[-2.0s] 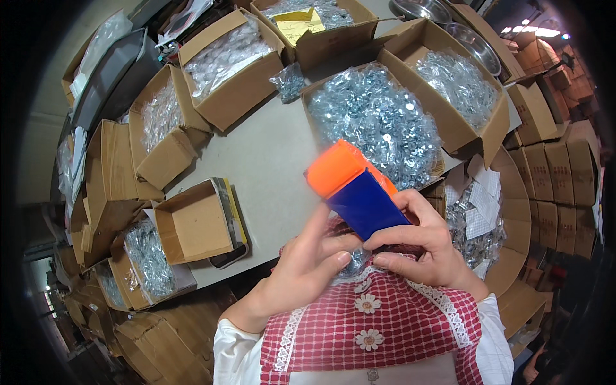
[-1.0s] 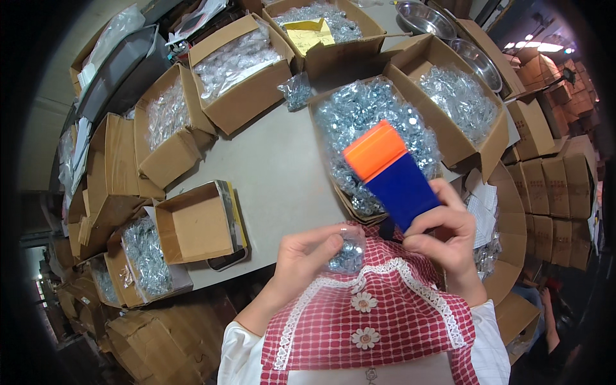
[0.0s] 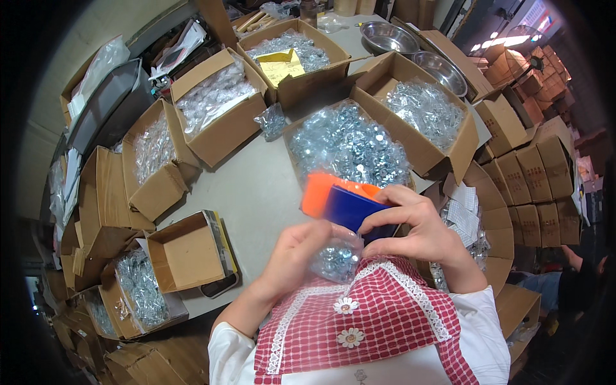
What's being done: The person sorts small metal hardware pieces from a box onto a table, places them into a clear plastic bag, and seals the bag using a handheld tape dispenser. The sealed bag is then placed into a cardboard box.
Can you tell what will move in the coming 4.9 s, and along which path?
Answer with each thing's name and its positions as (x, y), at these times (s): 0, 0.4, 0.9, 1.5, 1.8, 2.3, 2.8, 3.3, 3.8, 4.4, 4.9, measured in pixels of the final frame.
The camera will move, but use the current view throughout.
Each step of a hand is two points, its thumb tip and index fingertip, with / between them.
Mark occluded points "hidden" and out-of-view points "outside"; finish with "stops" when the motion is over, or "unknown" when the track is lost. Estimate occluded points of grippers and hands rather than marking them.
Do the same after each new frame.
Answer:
orange and blue tape dispenser: (346, 204) (343, 206) (344, 222) (345, 214) (391, 182) (384, 206) (383, 231) (379, 227) (384, 230) (398, 228) (411, 245)
small clear bag of metal hardware: (337, 258) (335, 258) (335, 270) (329, 261) (325, 261) (331, 253) (328, 253) (328, 254) (328, 255) (332, 258) (340, 265)
left hand: (327, 224)/(351, 236) (325, 226)/(348, 234) (344, 262)/(349, 252) (327, 246)/(333, 242) (326, 242)/(333, 235) (325, 224)/(346, 229) (323, 223)/(341, 221) (320, 222)/(343, 222) (321, 224)/(345, 223) (319, 224)/(348, 229) (334, 226)/(361, 239)
right hand: (376, 247)/(368, 227) (367, 246)/(363, 230) (369, 260)/(368, 246) (376, 248)/(377, 237) (435, 223)/(435, 211) (432, 243)/(431, 226) (425, 258)/(423, 242) (421, 256)/(418, 238) (431, 258)/(424, 239) (445, 257)/(441, 236) (440, 295)/(436, 285)

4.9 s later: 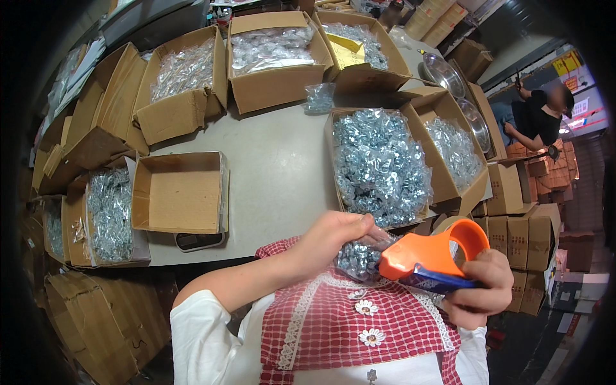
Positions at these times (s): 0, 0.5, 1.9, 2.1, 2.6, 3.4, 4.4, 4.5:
orange and blue tape dispenser: (435, 257) (441, 277) (429, 225) (429, 227) (426, 227) (424, 237) (431, 248) (432, 248)
left hand: (373, 218)/(385, 239) (385, 220)/(393, 247) (388, 208)/(385, 231) (389, 209)/(385, 232) (386, 208)/(384, 230) (379, 258)/(387, 243) (374, 257)/(380, 251) (375, 245)/(382, 244)
right hand: (446, 308)/(450, 297) (444, 320)/(448, 321) (476, 206)/(463, 196) (475, 209)/(461, 199) (466, 212)/(459, 201) (455, 218)/(441, 193) (470, 253)/(446, 217) (470, 250)/(447, 215)

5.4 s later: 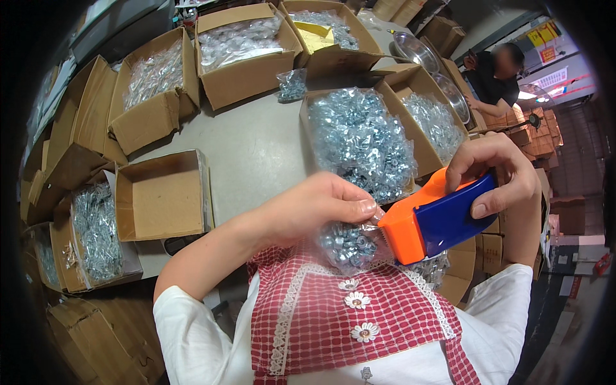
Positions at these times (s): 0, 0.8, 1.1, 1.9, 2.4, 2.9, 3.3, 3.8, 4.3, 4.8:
orange and blue tape dispenser: (438, 216) (440, 232) (472, 222) (473, 214) (479, 220) (421, 177) (394, 122) (402, 123) stops
small clear bag of metal hardware: (348, 246) (353, 257) (349, 267) (341, 252) (347, 255) (365, 206) (363, 237) (362, 199) (363, 213) (359, 230)
left hand: (374, 214)/(383, 221) (376, 270)/(388, 236) (370, 281)/(369, 235) (362, 270)/(347, 224) (368, 273)/(345, 231) (370, 223)/(363, 199) (370, 232)/(360, 198) (363, 193)/(352, 160) (370, 203)/(359, 168) (370, 217)/(368, 172)
right hand: (484, 216)/(453, 187) (488, 235)/(454, 174) (511, 221)/(481, 152) (515, 211)/(485, 153) (520, 221)/(501, 158) (435, 194)/(431, 163) (382, 138)/(393, 126) (368, 211)/(373, 182) (399, 195)/(392, 164) (421, 203)/(397, 176)

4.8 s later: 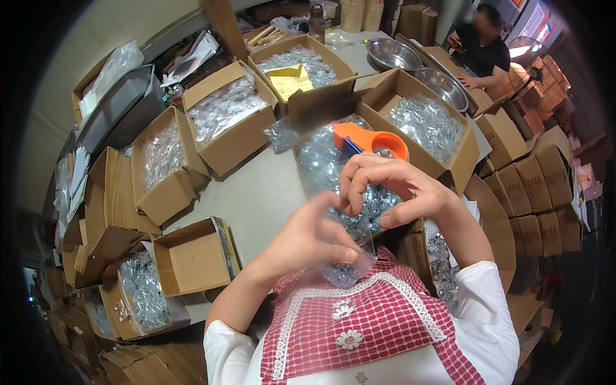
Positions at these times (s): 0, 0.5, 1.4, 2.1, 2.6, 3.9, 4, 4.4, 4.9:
small clear bag of metal hardware: (346, 266) (345, 272) (346, 267) (348, 230) (379, 246) (383, 256) (388, 262) (392, 257) (360, 239)
left hand: (353, 253)/(349, 209) (353, 262)/(355, 211) (354, 264)/(359, 211) (345, 212)/(318, 180) (332, 215)/(328, 195) (332, 232)/(334, 223) (321, 236)/(322, 230) (253, 203)/(254, 198) (310, 213)/(318, 200)
right hand: (391, 233)/(364, 212) (391, 239)/(364, 219) (377, 240)/(362, 223) (354, 228)/(342, 203) (382, 198)/(371, 221) (370, 223)/(345, 224) (373, 228)/(343, 232) (378, 227)/(368, 229) (360, 230)/(363, 228)

